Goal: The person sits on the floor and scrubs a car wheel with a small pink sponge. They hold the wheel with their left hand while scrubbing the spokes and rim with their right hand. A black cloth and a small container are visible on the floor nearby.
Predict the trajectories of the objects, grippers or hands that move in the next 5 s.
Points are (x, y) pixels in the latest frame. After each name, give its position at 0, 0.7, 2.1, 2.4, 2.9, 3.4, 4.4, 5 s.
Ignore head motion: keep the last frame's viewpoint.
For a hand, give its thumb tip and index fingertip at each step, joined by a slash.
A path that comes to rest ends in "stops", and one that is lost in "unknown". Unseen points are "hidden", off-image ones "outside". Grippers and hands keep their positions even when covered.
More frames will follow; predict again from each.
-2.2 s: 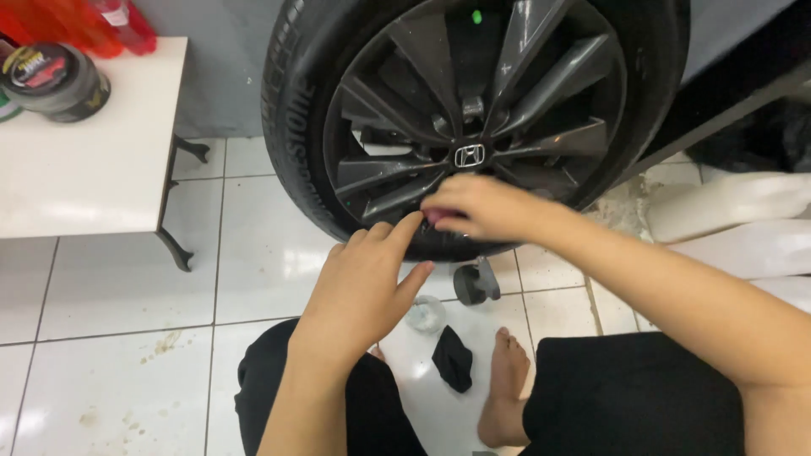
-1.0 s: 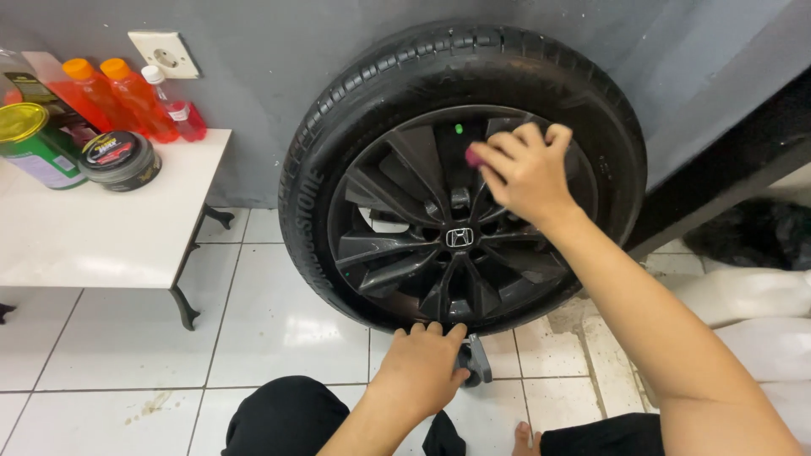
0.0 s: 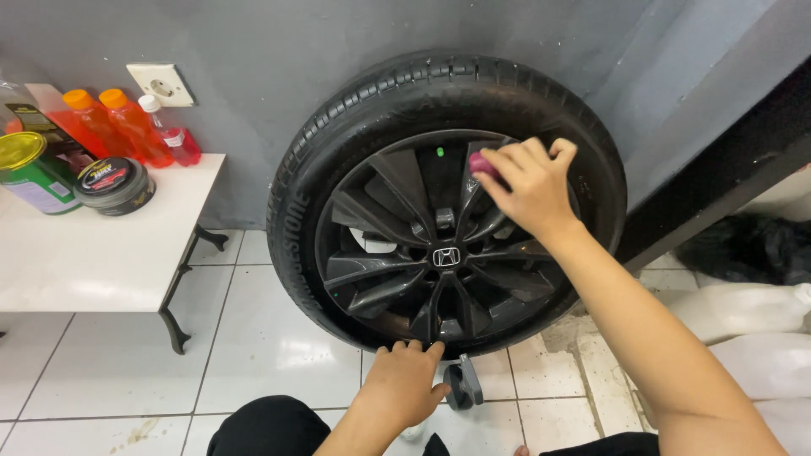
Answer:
small pink sponge: (482, 165) (489, 186) (494, 164) (486, 164) (457, 200) (452, 198) (440, 214) (439, 214)
left hand: (448, 386)/(438, 347) (446, 384)/(435, 347) (447, 385)/(438, 348) (442, 386)/(438, 351) (443, 387)/(433, 365) (458, 394)/(443, 364) (469, 400)/(450, 358) (463, 398)/(442, 362)
right hand: (477, 168)/(486, 154) (479, 191)/(488, 190) (487, 175)/(486, 170) (480, 176)/(480, 166) (461, 202)/(461, 198) (457, 201)/(458, 192) (450, 217)/(454, 220) (456, 223)/(454, 221)

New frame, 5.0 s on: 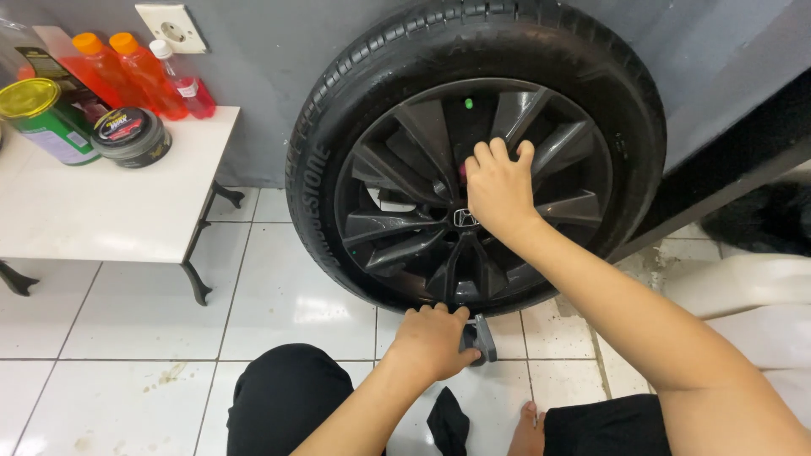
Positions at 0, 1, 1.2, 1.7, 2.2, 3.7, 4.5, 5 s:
small pink sponge: (464, 171) (464, 183) (521, 172) (498, 188) (490, 200) (513, 182) (557, 169) (564, 168)
right hand: (481, 181)/(479, 179) (484, 194)/(482, 191) (523, 178)/(523, 175) (511, 186)/(513, 185) (502, 201)/(504, 201) (525, 182)/(527, 172) (569, 166)/(570, 164) (571, 168)/(573, 173)

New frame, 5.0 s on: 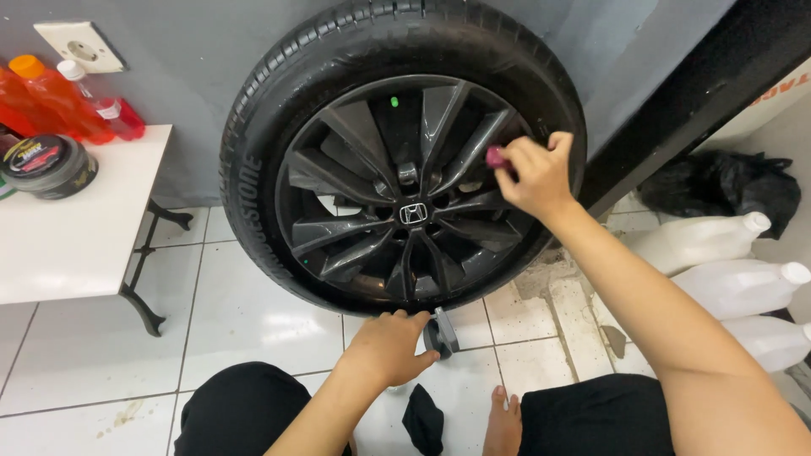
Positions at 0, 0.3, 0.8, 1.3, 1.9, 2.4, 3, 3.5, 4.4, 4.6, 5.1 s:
small pink sponge: (495, 157) (510, 159) (469, 194) (460, 202) (502, 180) (498, 195) (479, 212) (452, 217) (420, 228) (420, 210) (405, 230)
right hand: (502, 157)/(504, 162) (511, 167)/(520, 166) (472, 203)/(472, 197) (471, 208)/(471, 202) (504, 193)/(511, 187) (503, 206)/(504, 195) (482, 216)/(481, 211) (456, 215)/(451, 211) (428, 219)/(426, 220) (425, 211)/(427, 212) (410, 224)/(414, 226)

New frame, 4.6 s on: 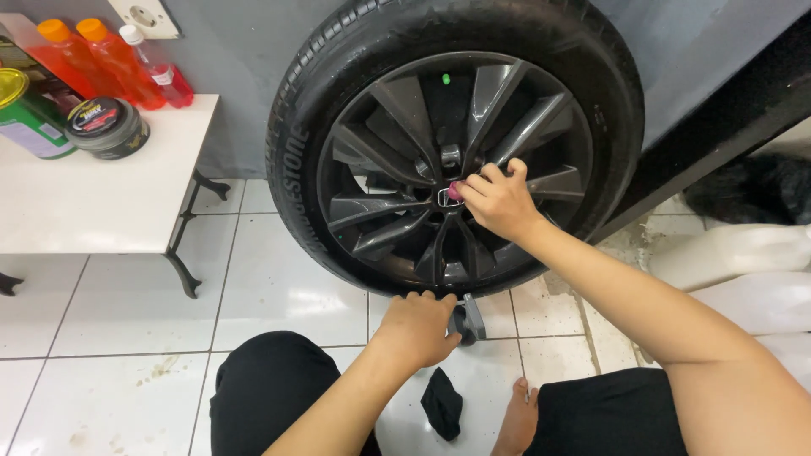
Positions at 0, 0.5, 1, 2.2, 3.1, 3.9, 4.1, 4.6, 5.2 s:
small pink sponge: (456, 191) (439, 210) (443, 199) (420, 132) (389, 102) (401, 114) (373, 101) (373, 118) (363, 126)
right hand: (461, 193)/(463, 193) (445, 205)/(448, 206) (449, 191)/(453, 194) (430, 129)/(419, 121) (403, 103)/(396, 97) (414, 113)/(405, 114) (385, 94)/(375, 101) (394, 115)/(391, 133) (370, 129)/(379, 132)

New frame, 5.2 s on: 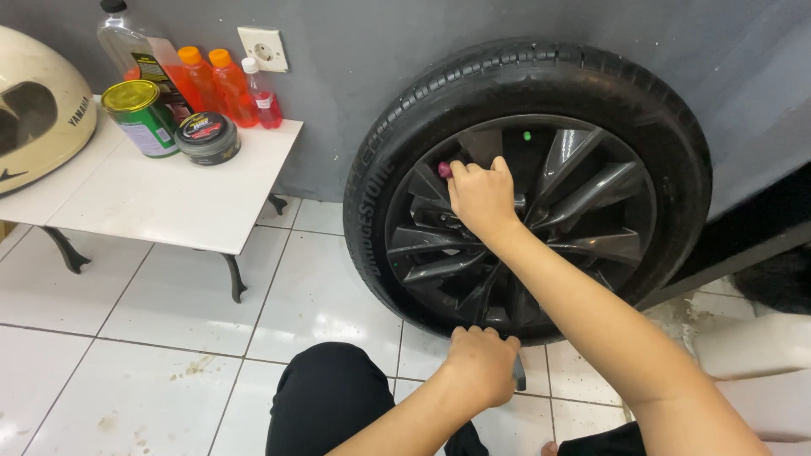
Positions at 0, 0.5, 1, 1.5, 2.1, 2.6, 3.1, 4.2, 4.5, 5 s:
small pink sponge: (445, 168) (440, 163) (440, 170) (453, 179) (445, 172) (471, 206) (432, 183) (423, 189) (460, 224) (402, 233)
left hand: (509, 378)/(507, 353) (511, 380)/(508, 354) (503, 379)/(507, 353) (505, 378)/(507, 353) (511, 381)/(507, 353) (508, 379)/(508, 352) (509, 383)/(519, 361) (508, 387)/(518, 361) (501, 355)/(523, 330) (373, 169)/(326, 161)
right hand: (451, 172)/(459, 176) (442, 170)/(453, 172) (444, 175)/(455, 181) (453, 184)/(463, 189) (455, 179)/(465, 186) (473, 207)/(488, 219) (439, 189)/(436, 171) (447, 188)/(428, 196) (475, 238)/(463, 232) (412, 238)/(410, 237)

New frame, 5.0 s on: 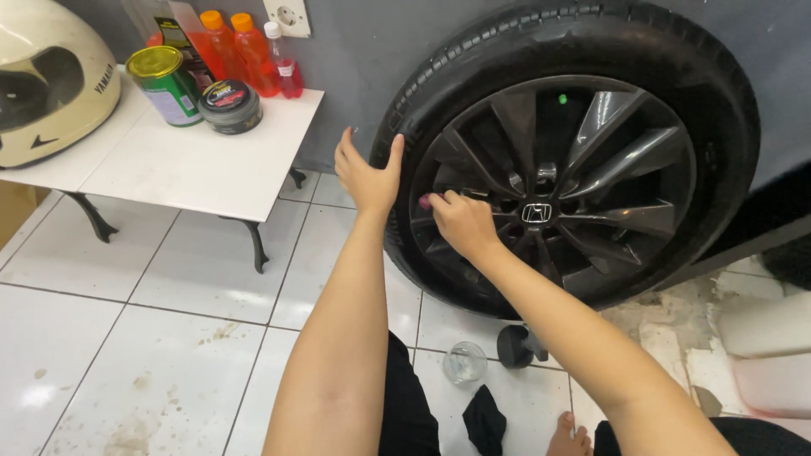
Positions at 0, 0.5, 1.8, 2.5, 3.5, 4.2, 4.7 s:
small pink sponge: (426, 201) (434, 200) (497, 209) (456, 234) (467, 253) (455, 242) (438, 249)
left hand: (399, 133)/(351, 126) (429, 156)/(373, 144) (429, 159)/(375, 147) stops
right hand: (435, 207)/(433, 205) (443, 205)/(441, 197) (496, 219)/(500, 206) (457, 243)/(457, 238) (468, 263)/(468, 257) (449, 256)/(450, 252) (446, 258)/(441, 251)

